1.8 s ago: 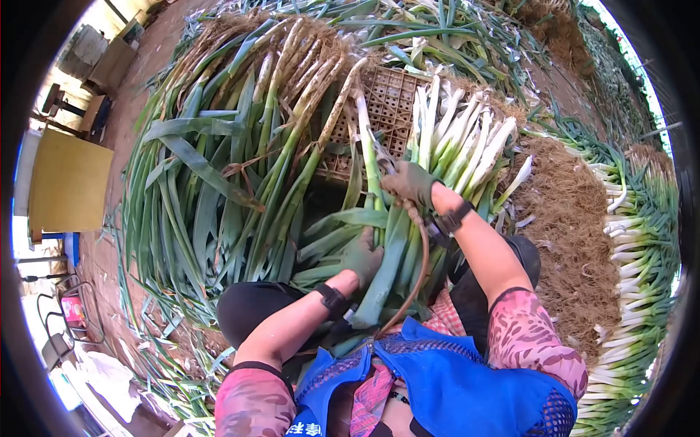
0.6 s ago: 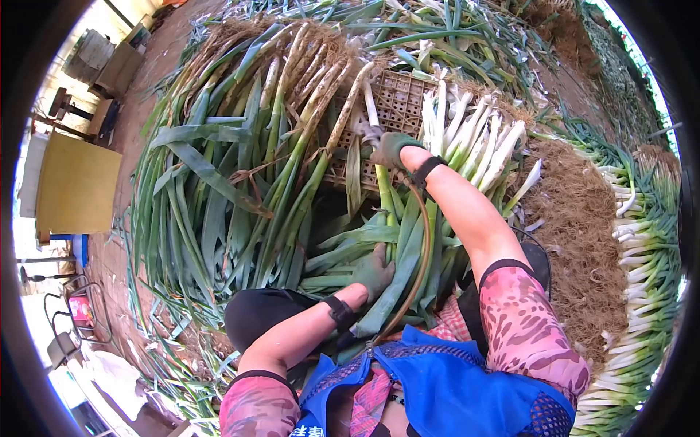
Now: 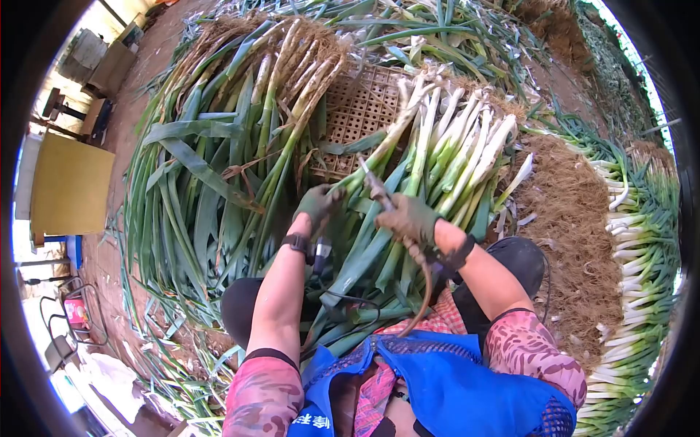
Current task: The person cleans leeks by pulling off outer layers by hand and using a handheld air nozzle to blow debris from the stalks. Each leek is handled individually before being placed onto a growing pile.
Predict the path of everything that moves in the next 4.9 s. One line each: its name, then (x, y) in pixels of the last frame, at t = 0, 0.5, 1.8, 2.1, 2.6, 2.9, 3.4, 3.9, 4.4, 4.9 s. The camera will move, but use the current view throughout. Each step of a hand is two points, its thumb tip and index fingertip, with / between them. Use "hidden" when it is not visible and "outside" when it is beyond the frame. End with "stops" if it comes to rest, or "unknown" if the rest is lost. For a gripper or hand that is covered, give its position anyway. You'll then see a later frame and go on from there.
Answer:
metal air nozzle with hose: (378, 190) (348, 223) (366, 115) (361, 121) (397, 151) (383, 175) (359, 200) (379, 147) (376, 156) (379, 122)
long slender leek: (370, 164) (336, 158) (345, 171) (346, 171) (365, 162) (365, 162) (365, 162) hidden hidden hidden
long slender leek: hidden hidden hidden hidden (291, 142) (342, 162) (339, 156) (352, 167) stops
left hand: (342, 195)/(336, 197) (321, 178)/(316, 190) (320, 185)/(318, 200) (330, 191)/(326, 202) (312, 174)/(295, 163) (321, 194)/(312, 186) (336, 185)/(327, 184) (347, 196)/(336, 194) (347, 192)/(336, 189) (342, 191)/(320, 185)
right hand: (380, 220)/(390, 216) (347, 258)/(363, 243) (359, 129)/(373, 130) (363, 143)/(373, 142) (395, 172)/(408, 175) (375, 199)/(384, 199) (356, 228)/(368, 222) (365, 170)/(376, 176) (365, 179)/(378, 187) (371, 141)/(384, 150)

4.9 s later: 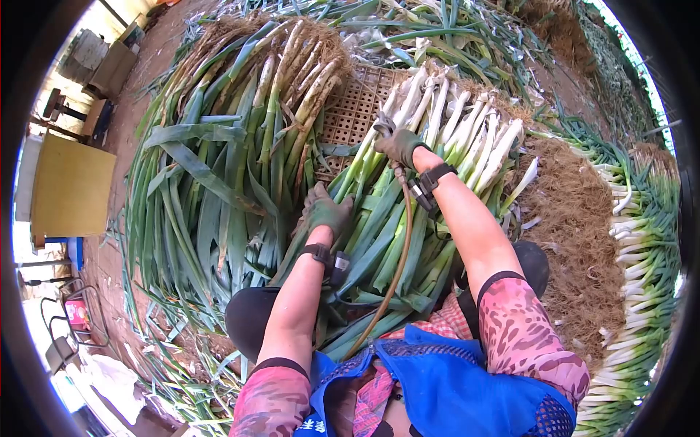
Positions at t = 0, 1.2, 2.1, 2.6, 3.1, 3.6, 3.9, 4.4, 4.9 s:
metal air nozzle with hose: (385, 127) (378, 179) (382, 182) (381, 215) (380, 162) (386, 135) (392, 121) (388, 161) (365, 197)
long slender leek: (271, 120) (273, 124) (366, 156) (358, 164) (363, 167) (371, 169) (373, 171) (367, 173) (367, 173)
thick leek: hidden hidden hidden hidden hidden hidden (295, 159) (286, 154) (326, 138)
left hand: (348, 197)/(325, 190) (299, 169)/(274, 155) (354, 183)/(338, 174) (353, 198)/(347, 193) (361, 189)/(356, 193) (366, 191)/(364, 196) (370, 193)/(368, 200) (299, 186)/(286, 180) (328, 158)/(324, 158)
right hand: (378, 146)/(391, 155) (373, 200)/(385, 201) (375, 207)/(385, 209) (375, 247)/(388, 243) (372, 185)/(382, 192) (378, 153)/(388, 159) (383, 139)/(396, 144) (390, 183)/(399, 184) (368, 219)/(380, 217)

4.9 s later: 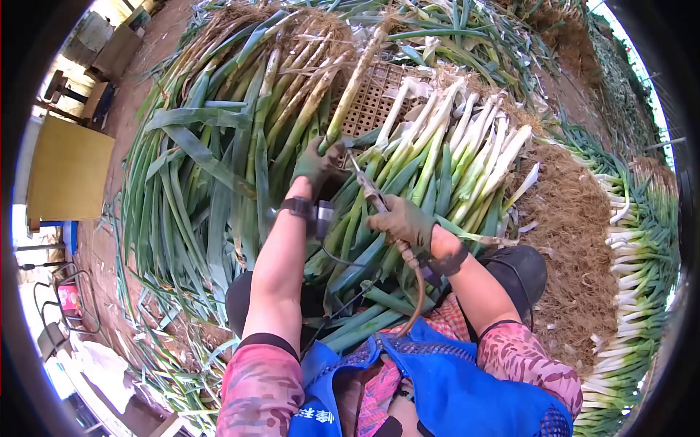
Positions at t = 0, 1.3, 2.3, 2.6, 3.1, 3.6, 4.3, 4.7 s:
metal air nozzle with hose: (370, 190) (385, 169) (399, 107) (393, 109) (377, 159) (383, 166) (361, 186) (358, 205)
thick leek: (334, 129) (360, 144) (377, 156) (374, 154) (379, 135) stops
thick leek: hidden hidden hidden (292, 147) (296, 135) (313, 131) (352, 134) (348, 133)
left hand: (334, 149)/(329, 150) (353, 180)/(336, 162) (357, 215)/(346, 195) (356, 215)/(347, 197) (296, 169)/(284, 157) (307, 167)/(293, 158) (337, 165)/(323, 169) (324, 158)/(313, 169)
right hand: (372, 213)/(383, 211) (377, 188)/(387, 190) (392, 122)/(403, 129) (389, 124)/(413, 123) (381, 183)/(392, 178) (383, 195)/(392, 186) (358, 213)/(370, 208) (357, 236)/(371, 227)

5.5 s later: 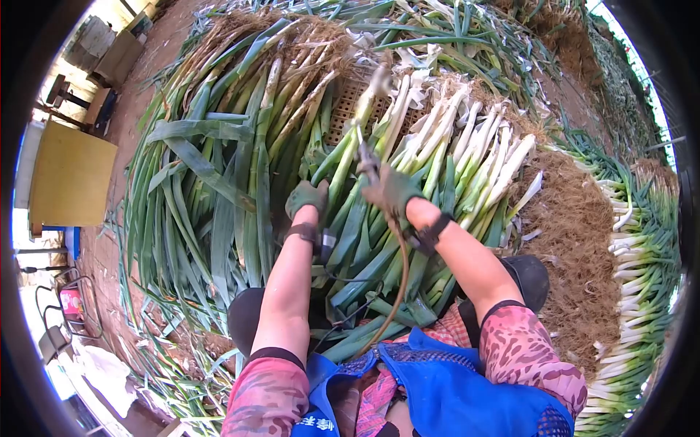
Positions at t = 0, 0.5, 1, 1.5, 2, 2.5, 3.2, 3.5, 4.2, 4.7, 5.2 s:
metal air nozzle with hose: (367, 161) (365, 178) (372, 191) (375, 128) (368, 168) (384, 117) (398, 148) (381, 169) (376, 169) (372, 191) (384, 204)
leafy leek: hidden hidden hidden (263, 123) (263, 123) (263, 123) (263, 123) (270, 133) (304, 132) (350, 120) (369, 163)
left hand: (323, 176)/(309, 187) (345, 198)/(333, 178) (351, 188)/(338, 180) (341, 198)/(333, 194) (329, 197)/(329, 198) (330, 194)/(337, 203) (296, 158)/(280, 154) (272, 174)/(260, 165) (305, 182)/(282, 167) (339, 158)/(328, 154) (354, 181)/(343, 166)
right hand: (368, 189)/(378, 180) (365, 201)/(381, 189) (370, 217)/(384, 205) (375, 145)/(389, 148) (371, 199)/(378, 185) (379, 136)/(392, 136) (394, 172)/(407, 167) (382, 194)/(395, 191) (370, 199)/(378, 190) (364, 224)/(375, 214) (371, 237)/(390, 229)

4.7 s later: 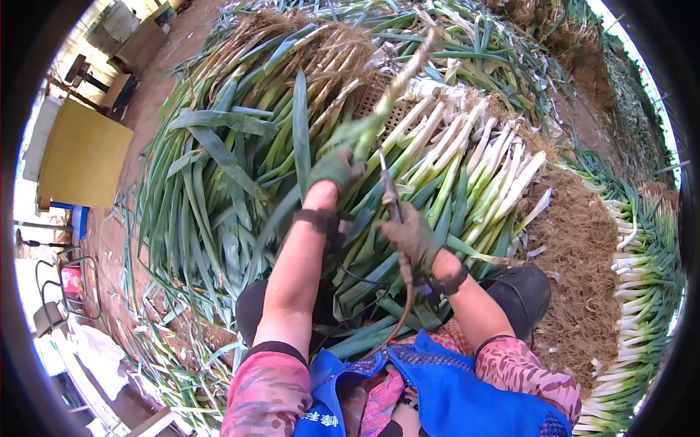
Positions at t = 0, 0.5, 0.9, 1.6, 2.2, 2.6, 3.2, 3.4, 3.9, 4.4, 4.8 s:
metal air nozzle with hose: (389, 194) (400, 208) (403, 182) (421, 163) (422, 165) (402, 192) (422, 131) (420, 141) (457, 154) (406, 161) (397, 173)
leafy leek: (372, 126) (386, 168) (389, 167) (400, 160) (391, 159) (385, 162) (387, 161) (390, 163) (444, 194) (449, 175) (449, 175)
long slender leek: hidden hidden hidden hidden hidden hidden hidden hidden (299, 136) (294, 120) (347, 113)
left hand: (359, 161)/(349, 156) (371, 185)/(361, 170) (377, 181)/(362, 160) (384, 189)/(365, 158) (361, 184)/(335, 160) (356, 192)/(344, 193) (354, 196)/(344, 193) (366, 200)/(358, 203) (435, 203)/(425, 215) (315, 144)/(301, 135) (351, 138)/(338, 126)
right hand: (380, 226)/(390, 218) (385, 238)/(403, 233) (388, 202)/(403, 204) (405, 186)/(416, 188) (407, 187)/(418, 193) (396, 215)/(408, 212) (416, 147)/(424, 149) (414, 159)/(422, 163) (445, 171)/(457, 172) (398, 187)/(410, 186) (384, 192)/(393, 196)

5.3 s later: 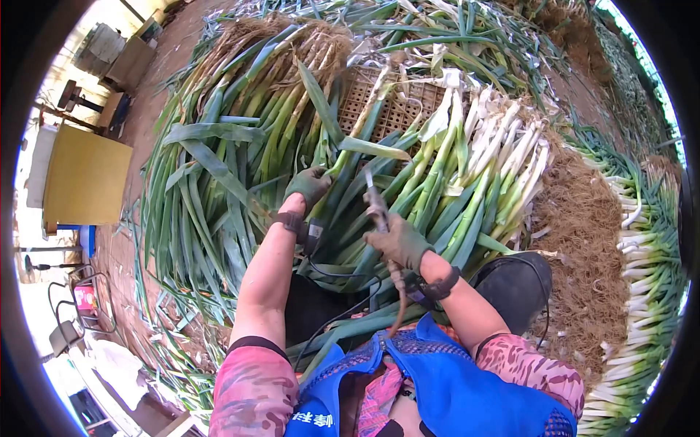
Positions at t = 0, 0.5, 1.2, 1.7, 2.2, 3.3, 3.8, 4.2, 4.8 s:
metal air nozzle with hose: (375, 204) (372, 201) (367, 190) (394, 135) (382, 143) (387, 171) (391, 179) (381, 206) (368, 173)
long slender leek: (343, 156) (357, 157) (353, 153) (365, 154) (361, 159) hidden hidden hidden hidden
thin leek: hidden hidden hidden hidden (324, 137) (322, 130) (356, 153) (357, 154) (353, 160)
left hand: (330, 177)/(326, 175) (340, 175)/(340, 173) (340, 171)/(346, 162) (356, 166)/(358, 178) (354, 172)/(341, 176) (327, 143)/(317, 145) (369, 191)/(366, 193) (367, 185)/(369, 179) (370, 192)/(373, 194)
right hand: (367, 240)/(377, 225) (361, 231)/(380, 223) (357, 214)/(378, 206) (385, 148)/(399, 154) (385, 164)/(395, 158) (379, 192)/(393, 194) (392, 208)/(399, 205) (385, 234)/(397, 220) (367, 197)/(380, 190)

